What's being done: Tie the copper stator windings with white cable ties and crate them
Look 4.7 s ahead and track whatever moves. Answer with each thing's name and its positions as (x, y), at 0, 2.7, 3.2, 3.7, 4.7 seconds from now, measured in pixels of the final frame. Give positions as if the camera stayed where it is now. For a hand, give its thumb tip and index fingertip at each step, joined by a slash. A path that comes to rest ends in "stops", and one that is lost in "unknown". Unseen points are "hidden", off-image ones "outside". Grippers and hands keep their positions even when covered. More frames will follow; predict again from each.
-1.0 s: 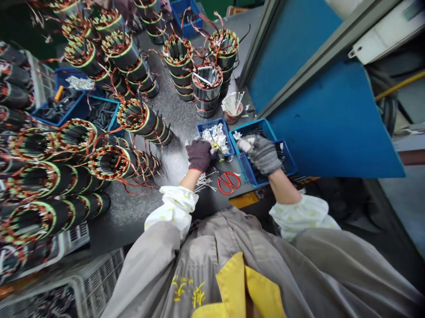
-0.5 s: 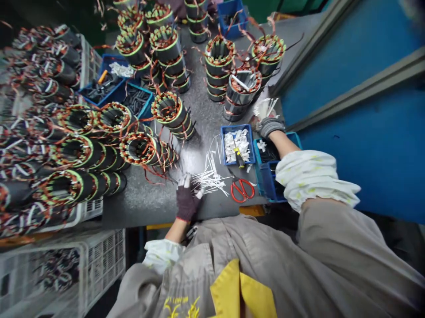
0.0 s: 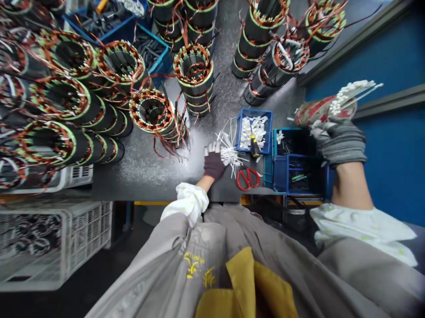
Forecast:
red cup of white cable ties: (329, 110) hidden hidden (201, 178) (201, 178)
copper-wound stator: (150, 110) (150, 110) (150, 110) (150, 110) (174, 168)
pile of white cable tie offcuts: (230, 153) hidden hidden (225, 165) (225, 165)
left hand: (228, 159)/(218, 143) (166, 211)/(165, 206) (160, 216)/(158, 207) (126, 211)/(122, 199) (181, 181)/(175, 170)

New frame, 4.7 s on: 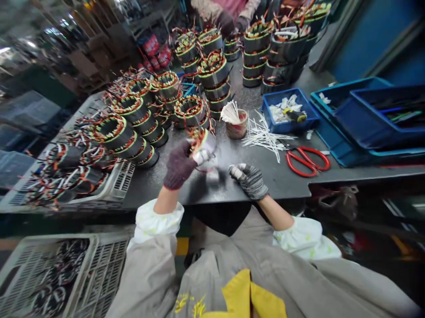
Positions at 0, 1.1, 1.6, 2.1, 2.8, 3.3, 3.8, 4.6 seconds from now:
copper-wound stator: (200, 144) (218, 173) stops
white cable tie: hidden hidden hidden hidden (252, 118) (252, 138) (233, 191) (229, 179)
left hand: (208, 150)/(201, 143) (228, 222)/(234, 215) (219, 189)/(223, 181) (219, 185)/(223, 176) (221, 185)/(223, 178) (221, 183)/(224, 175) (222, 184)/(224, 178) (223, 180)/(225, 174)
right hand: (230, 167)/(231, 174) (227, 184)/(225, 175) (221, 179)/(223, 180) (241, 133)/(239, 132) (249, 117)/(249, 125) (263, 141)/(263, 136) (245, 211)/(238, 215) (226, 181)/(232, 181)

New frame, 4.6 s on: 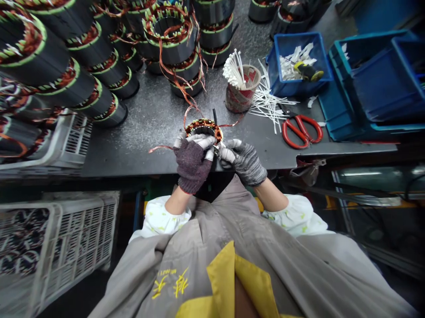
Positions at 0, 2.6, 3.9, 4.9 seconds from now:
copper-wound stator: (203, 137) (214, 143) (206, 140) (206, 137)
white cable tie: (218, 148) (224, 151) (235, 122) (230, 122)
left hand: (210, 148)/(213, 142) (219, 164)/(222, 157) (204, 158)/(211, 151) (210, 151)/(211, 146)
right hand: (215, 150)/(221, 151) (235, 120)/(226, 130) (248, 116)/(255, 129) (299, 54)/(302, 73)

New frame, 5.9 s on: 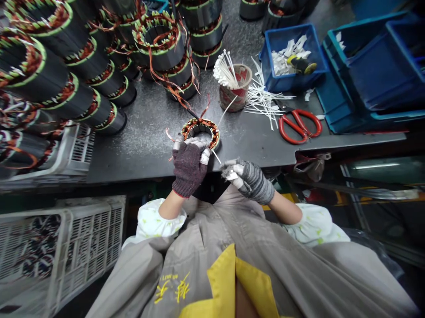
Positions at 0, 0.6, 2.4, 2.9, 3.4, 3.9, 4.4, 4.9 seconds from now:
copper-wound stator: (200, 137) (199, 136) (198, 138) (209, 144) (209, 143) (203, 150) (199, 140) (200, 137)
white cable tie: (226, 110) (227, 111) (228, 112) (261, 132) (243, 139) (215, 104) (212, 95) (211, 95)
white cable tie: (217, 157) (214, 148) hidden hidden hidden (237, 125) (231, 113) (230, 112)
white cable tie: hidden hidden hidden hidden hidden hidden (270, 107) (235, 149)
left hand: (206, 151)/(207, 147) (208, 150)/(211, 144) (201, 156)/(205, 149) (203, 165)/(213, 156) (204, 163)/(209, 159) (213, 166)/(215, 161) (208, 154)/(209, 147) (206, 154)/(208, 147)
right hand: (230, 176)/(221, 177) (212, 149)/(218, 150) (222, 141)/(216, 155) (222, 149)/(215, 142) (213, 151)/(212, 152) (231, 90)/(230, 85) (285, 59)/(278, 69) (247, 153)/(242, 143)

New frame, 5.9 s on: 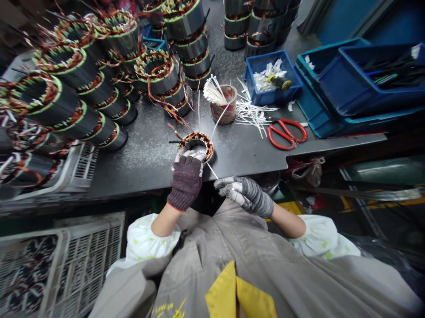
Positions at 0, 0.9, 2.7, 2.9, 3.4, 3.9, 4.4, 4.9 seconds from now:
copper-wound stator: (196, 148) (195, 149) (202, 154) (207, 157) (206, 153) (200, 148) stops
red-handled scissors: (286, 133) (286, 133) (286, 133) (286, 133) (277, 132) (260, 144) (240, 158) (239, 153)
white cable tie: (199, 109) (199, 108) hidden hidden hidden (200, 149) (199, 145) (197, 141)
white cable tie: (212, 171) (208, 161) (242, 135) (219, 155) (244, 138) (233, 136) hidden hidden
left hand: (199, 166)/(204, 156) (200, 161)/(198, 151) (207, 172)/(210, 167) (210, 172)/(214, 169) (212, 169)/(213, 168) (202, 162)/(201, 161) stops
right hand: (228, 194)/(218, 195) (210, 165)/(208, 163) unknown

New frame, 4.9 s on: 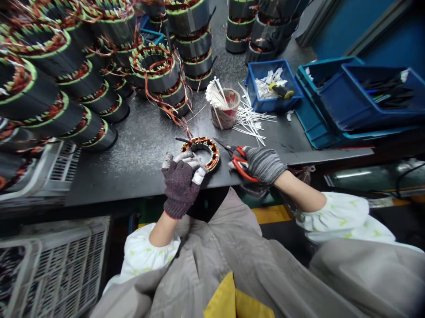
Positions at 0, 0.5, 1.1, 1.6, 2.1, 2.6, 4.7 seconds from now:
copper-wound stator: (200, 156) (199, 157) (196, 160) (142, 153) (134, 146) (127, 138) (127, 138)
copper-wound stator: (155, 66) (155, 66) (155, 66) (155, 66) (159, 74) (192, 158) (196, 158)
red-handled scissors: (239, 161) (257, 152) (283, 138) stops
left hand: (199, 168)/(200, 166) (185, 164)/(189, 156) (215, 170)/(216, 153) (155, 162)/(157, 147) (176, 81)/(166, 71) (207, 167)/(200, 161) (202, 173)/(204, 165)

